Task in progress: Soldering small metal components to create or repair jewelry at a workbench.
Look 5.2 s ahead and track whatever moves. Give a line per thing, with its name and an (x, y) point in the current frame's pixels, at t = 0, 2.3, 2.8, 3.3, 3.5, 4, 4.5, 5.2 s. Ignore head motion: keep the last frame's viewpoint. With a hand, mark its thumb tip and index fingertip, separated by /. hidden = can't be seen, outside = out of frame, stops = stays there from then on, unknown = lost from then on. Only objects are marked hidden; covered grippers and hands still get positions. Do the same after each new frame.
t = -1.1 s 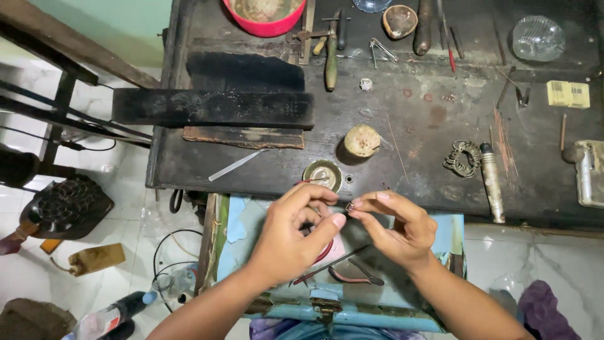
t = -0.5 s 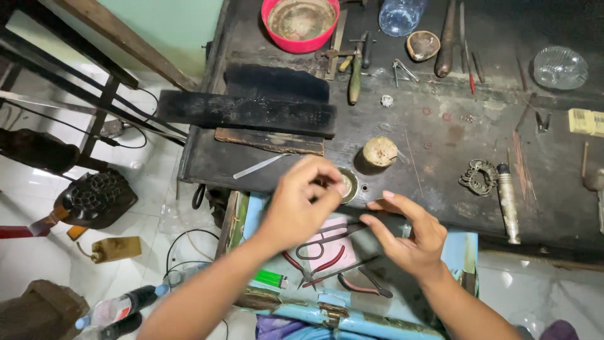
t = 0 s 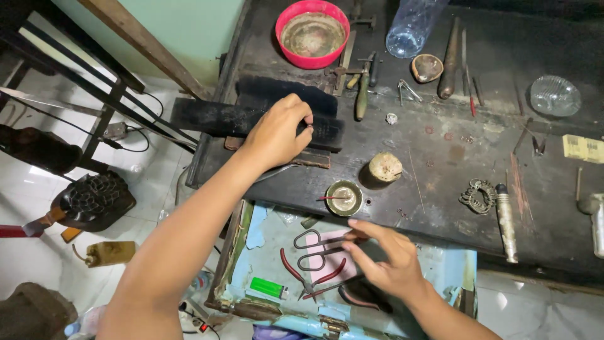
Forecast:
gas soldering torch with bent nozzle: hidden hidden hidden hidden (161, 110) (143, 250) (345, 216) (348, 223)
green lighter: (269, 288) (269, 288) (269, 288) (269, 288) (269, 288) (269, 288) (287, 268) (284, 257)
light blue workbench drawer: (349, 274) (349, 274) (349, 274) (356, 264) (347, 257) stops

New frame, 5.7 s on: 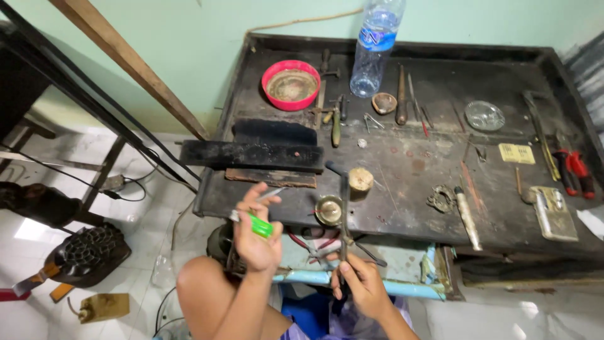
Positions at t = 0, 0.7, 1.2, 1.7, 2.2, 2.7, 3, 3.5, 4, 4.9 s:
gas soldering torch with bent nozzle: (343, 225) (348, 224) (348, 224) (348, 225) (348, 225) (349, 225) (349, 225) (341, 233) (326, 244) (282, 217)
green lighter: (255, 224) (279, 236) (278, 236) (277, 239) (276, 239) (277, 239) (279, 239) (283, 222) (302, 205) (288, 232)
left hand: (242, 212)/(260, 209) (273, 223)/(290, 221) (271, 222)/(289, 222) (272, 224)/(288, 220) (271, 224)/(288, 219) (271, 224)/(288, 220) (274, 223)/(289, 220) (269, 209)/(288, 208) (300, 182)/(309, 207) (279, 244)/(280, 231)
right hand: (342, 264)/(327, 262) (343, 263)/(329, 261) (342, 263)/(328, 260) (342, 264)/(328, 260) (342, 264)/(328, 259) (341, 264)/(328, 260) (341, 264)/(328, 260) (337, 277)/(349, 241) (319, 291)/(330, 253) (271, 297)/(291, 243)

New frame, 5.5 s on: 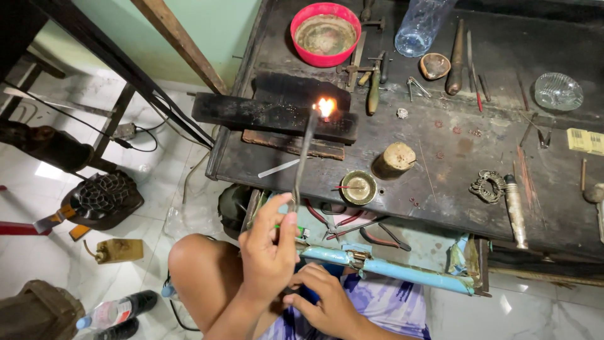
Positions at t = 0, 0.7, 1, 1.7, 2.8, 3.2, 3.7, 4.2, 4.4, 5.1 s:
right hand: (282, 298)/(287, 288) (279, 303)/(286, 286) (278, 306)/(283, 289) (274, 288)/(292, 297) (285, 301)/(285, 294) (284, 303)/(287, 292) (281, 304)/(284, 289) (283, 297)/(287, 286) (282, 299)/(287, 287) (286, 305)/(291, 292)

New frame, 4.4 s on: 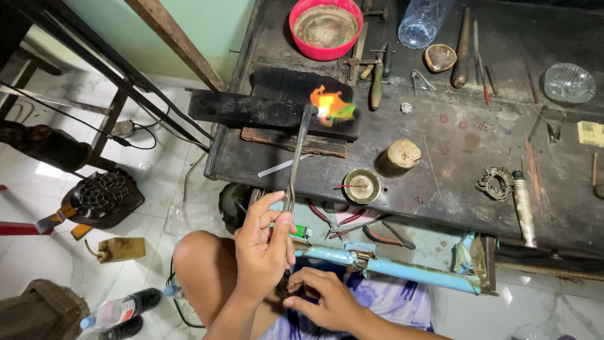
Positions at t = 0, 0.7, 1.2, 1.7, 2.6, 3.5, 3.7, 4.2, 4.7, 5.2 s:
gas soldering torch with bent nozzle: (292, 181) (305, 192) (293, 181) (303, 194) (288, 192) (331, 189) (299, 177) (268, 184) (274, 184) (273, 180)
left hand: (285, 219)/(282, 197) (298, 233)/(295, 211) (287, 218)/(284, 197) (294, 235)/(293, 215) (282, 231)/(278, 211) (317, 229)/(321, 210) (292, 213)/(290, 191) (265, 219)/(258, 201) (270, 217)/(265, 200) (269, 213)/(264, 196)

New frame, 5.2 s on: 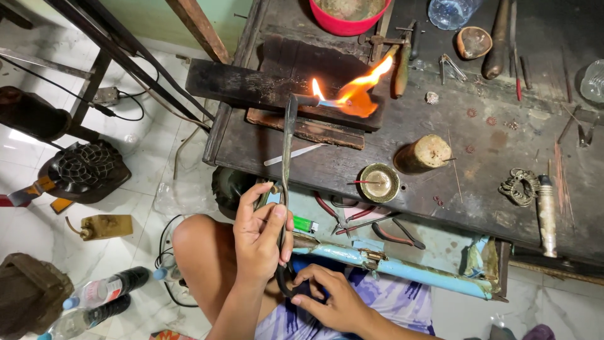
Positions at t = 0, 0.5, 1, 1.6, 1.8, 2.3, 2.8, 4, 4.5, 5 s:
gas soldering torch with bent nozzle: (285, 172) (289, 170) (288, 171) (290, 169) (291, 169) (307, 175) (363, 188) (360, 181) (368, 195) (360, 185)
left hand: (279, 209)/(274, 189) (282, 205)/(279, 184) (282, 207)/(276, 189) (283, 207)/(279, 185) (284, 206)/(279, 185) (300, 216)/(295, 196) (343, 229)/(360, 212) (334, 222)/(355, 206) (334, 235)/(362, 221) (334, 229)/(357, 211)
right hand: (292, 297)/(295, 284) (293, 295)/(297, 283) (293, 296)/(297, 283) (294, 295)/(296, 283) (294, 295)/(296, 282) (294, 297)/(295, 285) (307, 294)/(309, 294) stops

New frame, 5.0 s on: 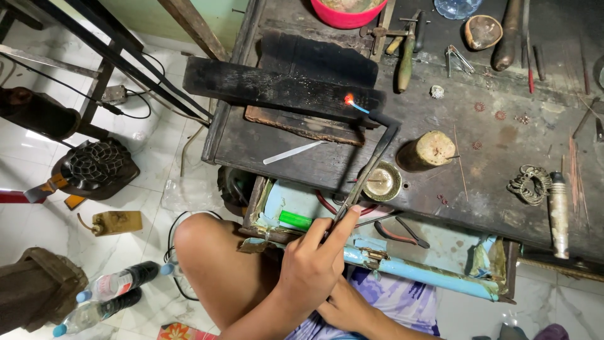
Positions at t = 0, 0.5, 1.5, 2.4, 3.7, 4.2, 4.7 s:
light blue workbench drawer: (379, 238) (379, 238) (379, 238) (379, 238) (379, 235) (374, 273) (382, 273)
steel tweezers: (292, 152) (292, 152) (292, 152) (292, 152) (292, 152) (304, 153) (333, 108)
left hand: (332, 231)/(355, 212) (332, 224)/(353, 207) (336, 222)/(351, 204) (329, 221)/(350, 203) (204, 111)/(208, 109) (293, 166)/(296, 144) (306, 110)/(324, 105)
right hand: (312, 292)/(314, 295) (310, 291)/(316, 296) (311, 291)/(317, 299) (308, 292)/(312, 299) (380, 272)/(391, 256) (373, 334)/(377, 335) (382, 334)/(370, 313)

